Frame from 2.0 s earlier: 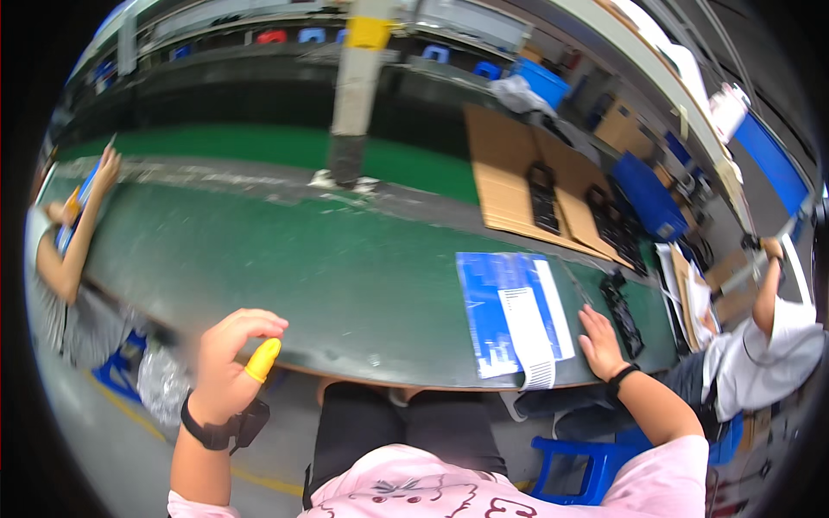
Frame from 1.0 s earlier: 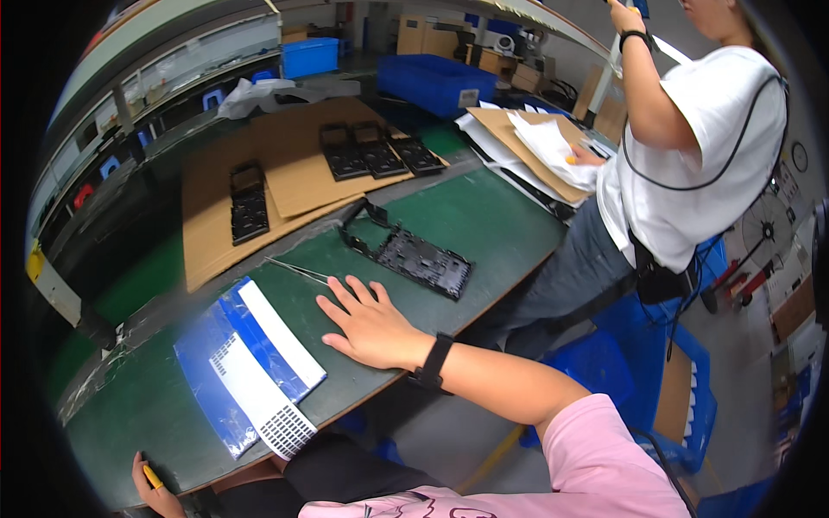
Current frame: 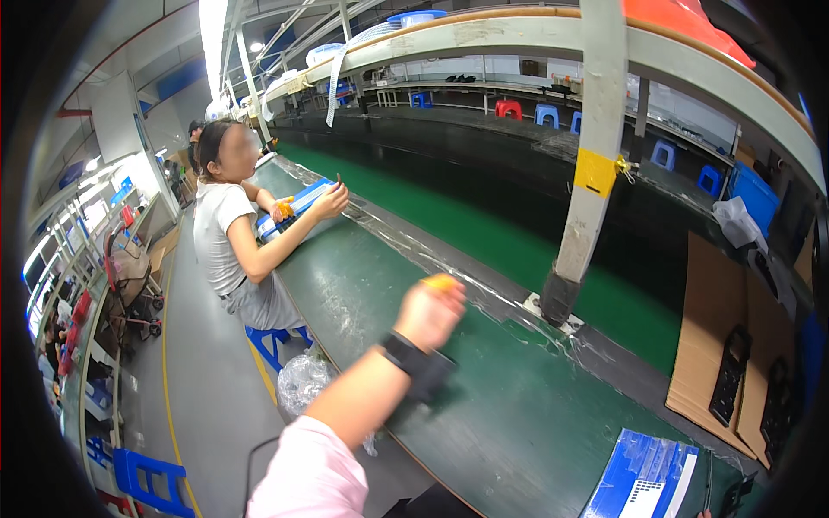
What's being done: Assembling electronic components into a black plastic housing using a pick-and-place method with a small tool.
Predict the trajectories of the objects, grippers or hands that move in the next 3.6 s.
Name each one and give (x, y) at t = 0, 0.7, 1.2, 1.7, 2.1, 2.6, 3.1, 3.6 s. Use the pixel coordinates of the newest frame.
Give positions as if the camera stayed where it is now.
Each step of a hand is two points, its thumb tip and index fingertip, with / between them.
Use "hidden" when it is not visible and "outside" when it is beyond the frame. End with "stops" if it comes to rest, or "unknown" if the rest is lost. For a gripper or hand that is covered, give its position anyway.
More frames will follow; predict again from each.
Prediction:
metal tweezers: (704, 480) (702, 480) (697, 516) (698, 406) (701, 433) (702, 487) (689, 481) (684, 484)
black plastic housing: (729, 377) (729, 377) (729, 377) (715, 369) (685, 393) (619, 421) (608, 417) (605, 417)
left hand: (442, 277)/(449, 278) (507, 330)/(511, 325) (581, 507)/(623, 457) (571, 499)/(620, 448) (621, 419)/(625, 413) (616, 423)/(623, 399) (605, 415)/(612, 393) (600, 417)/(608, 393)
right hand: outside/(708, 511) (694, 505)/(694, 510) (694, 512)/(698, 505) (707, 412)/(706, 409) (667, 456)/(663, 448) (695, 472)/(662, 484) (673, 473)/(667, 472) (669, 477)/(668, 475)

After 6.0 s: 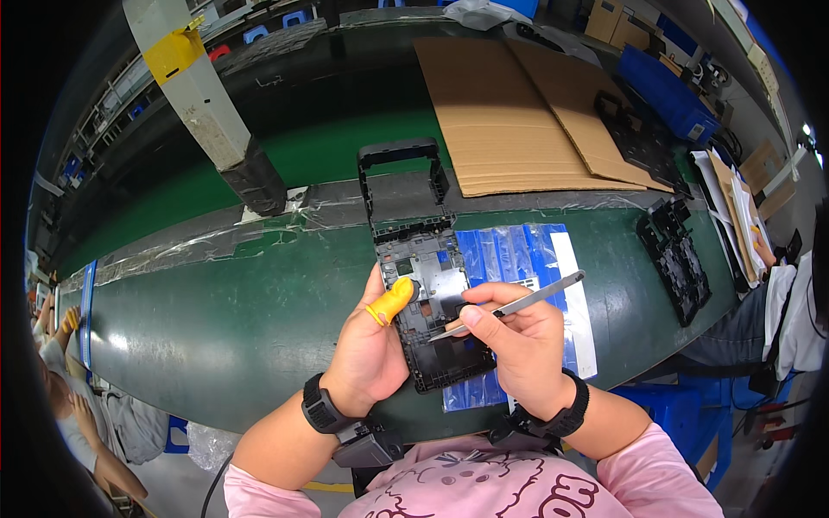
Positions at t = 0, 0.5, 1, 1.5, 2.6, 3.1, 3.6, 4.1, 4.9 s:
metal tweezers: (508, 308) (511, 307) (515, 305) (561, 267) (511, 264) (497, 279) (497, 280) (492, 281) (680, 339)
black plastic housing: (421, 275) (420, 275) (427, 269) (419, 256) (433, 272) (428, 268) (427, 268) (424, 270) (225, 175)
left hand: (409, 278)/(416, 246) (406, 281)/(414, 248) (431, 324)/(414, 245) (423, 313)/(396, 234) (395, 268)/(422, 247) (395, 267)/(424, 252) (397, 271)/(420, 252) (394, 274)/(417, 251) (334, 146)/(325, 128)

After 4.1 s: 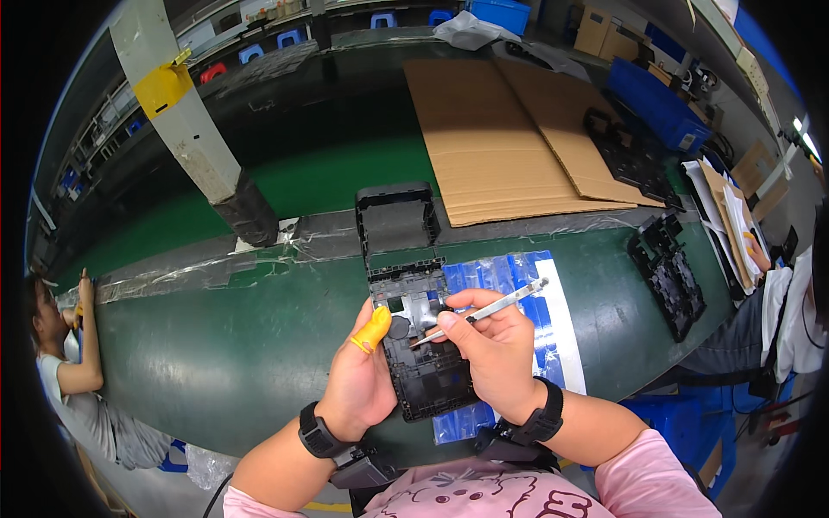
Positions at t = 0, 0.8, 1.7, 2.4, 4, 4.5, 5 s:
metal tweezers: (481, 313) (673, 357) hidden (549, 309) (524, 341) stops
black plastic housing: (412, 308) (170, 219) stops
black plastic housing: (662, 281) (662, 281) (471, 298) (402, 288) (443, 309) stops
left hand: (385, 308)/(407, 285) (326, 177)/(317, 159) (485, 312)/(482, 282) (382, 285)/(385, 259) (416, 304)/(433, 283) (415, 303)/(431, 280) (434, 321)/(429, 279)
right hand: (449, 319)/(450, 300) (666, 348)/(667, 344) (506, 428)/(501, 407) (521, 316)/(523, 313) (488, 352)/(492, 335) (489, 351)/(492, 333) (485, 345)/(489, 327)

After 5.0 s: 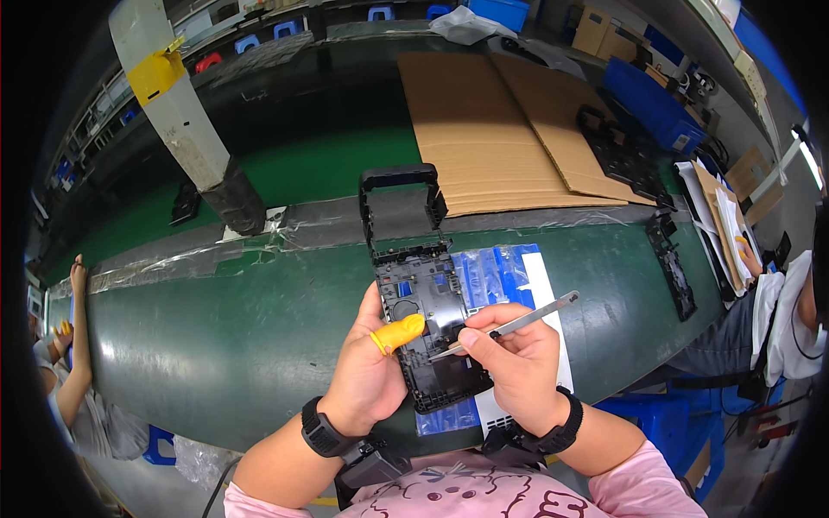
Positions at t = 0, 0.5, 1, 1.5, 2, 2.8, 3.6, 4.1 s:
metal tweezers: (506, 328) (508, 327) (508, 326) (535, 290) (536, 287) (504, 309) hidden hidden
black plastic housing: (422, 297) (425, 298) (422, 298) (426, 286) (397, 276) (431, 299) stops
left hand: (415, 311)/(411, 269) (420, 319)/(412, 267) (418, 318)/(408, 266) (434, 357)/(407, 260) (381, 288)/(377, 253) (393, 293)/(419, 276) stops
right hand: (467, 337)/(471, 319) (473, 335)/(476, 318) (468, 333)/(471, 316) (519, 290)/(514, 287) (509, 292)/(511, 283) (467, 319)/(467, 297) unknown

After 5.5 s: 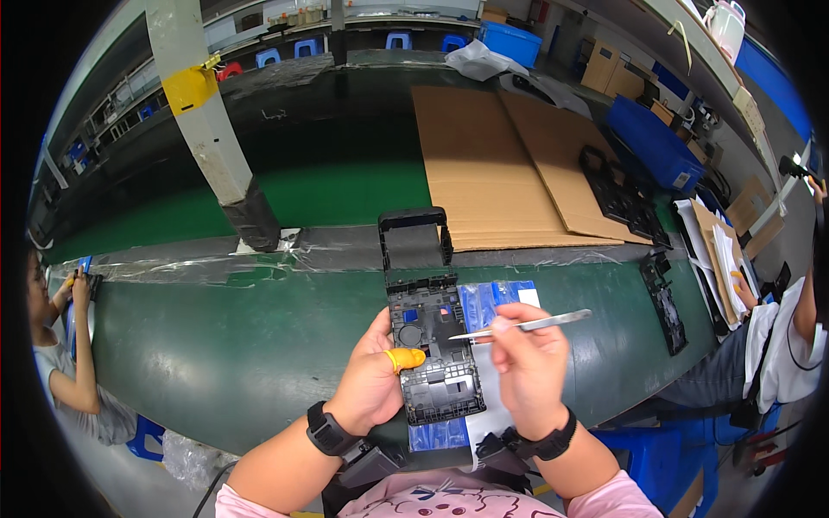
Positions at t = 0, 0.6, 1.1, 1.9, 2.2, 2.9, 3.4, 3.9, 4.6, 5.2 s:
metal tweezers: (522, 326) (638, 371) (627, 379) (644, 373) (547, 330) (521, 333) (491, 363) (485, 364) (485, 362) (528, 321)
black plastic housing: (429, 324) (363, 167) stops
black plastic housing: (602, 184) (602, 184) (610, 191) (424, 236) (403, 278) (379, 298) (418, 324) (414, 323) (411, 322) (383, 308)
left hand: (429, 351)/(424, 300) (473, 258)/(465, 230) (601, 198)/(597, 195) (404, 274)/(416, 224) (383, 314)/(386, 284) (349, 326)/(350, 302) (391, 334)/(398, 312) (392, 338)/(400, 316) (411, 369)/(397, 314) (359, 323)/(359, 290)
right hand: (501, 323)/(503, 309) (630, 364)/(633, 359) (611, 373)/(616, 364) (624, 367)/(624, 358) (521, 332)/(519, 327) (494, 338)/(496, 330) (461, 374)/(464, 349) (455, 371)/(457, 351) (450, 371)/(454, 349) (504, 324)/(507, 314)

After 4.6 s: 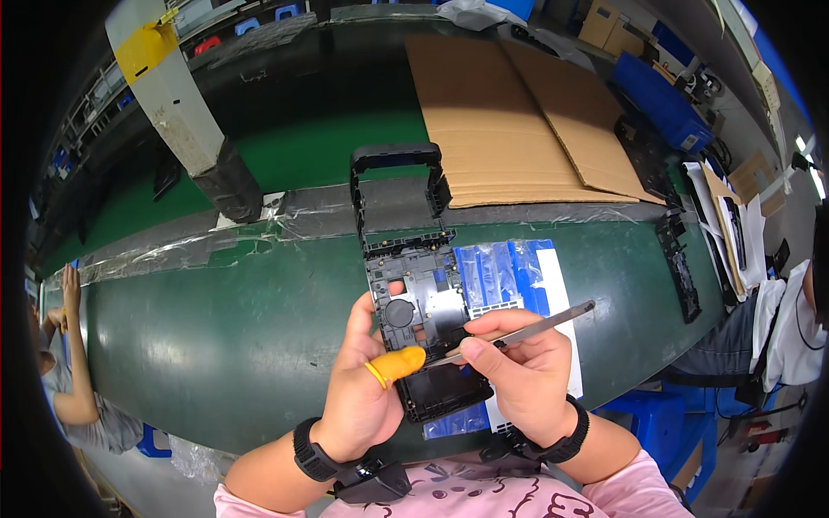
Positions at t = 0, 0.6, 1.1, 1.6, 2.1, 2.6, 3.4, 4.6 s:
metal tweezers: (510, 338) (549, 284) (543, 292) (514, 324) (500, 323) (502, 321) (667, 347) outside
black plastic housing: (418, 293) (388, 277) (378, 271) (418, 303) (420, 307) (422, 309) (355, 146) (355, 146)
black plastic housing: (679, 265) (679, 265) (679, 265) (679, 265) (679, 265) (679, 265) (679, 265) (443, 280)
left hand: (422, 350)/(401, 283) (355, 300)/(353, 257) (339, 288)/(348, 258) (384, 306)/(393, 278) (387, 313)/(397, 285) (387, 314)/(405, 287) (310, 182)/(323, 171) (450, 319)/(438, 271)
right hand: (469, 350)/(472, 323) (524, 287)/(525, 275) (513, 297)/(512, 287) (479, 337)/(480, 304) (461, 331)/(464, 305) (463, 331)/(466, 305) (664, 340)/(663, 330) (501, 475)/(514, 446)

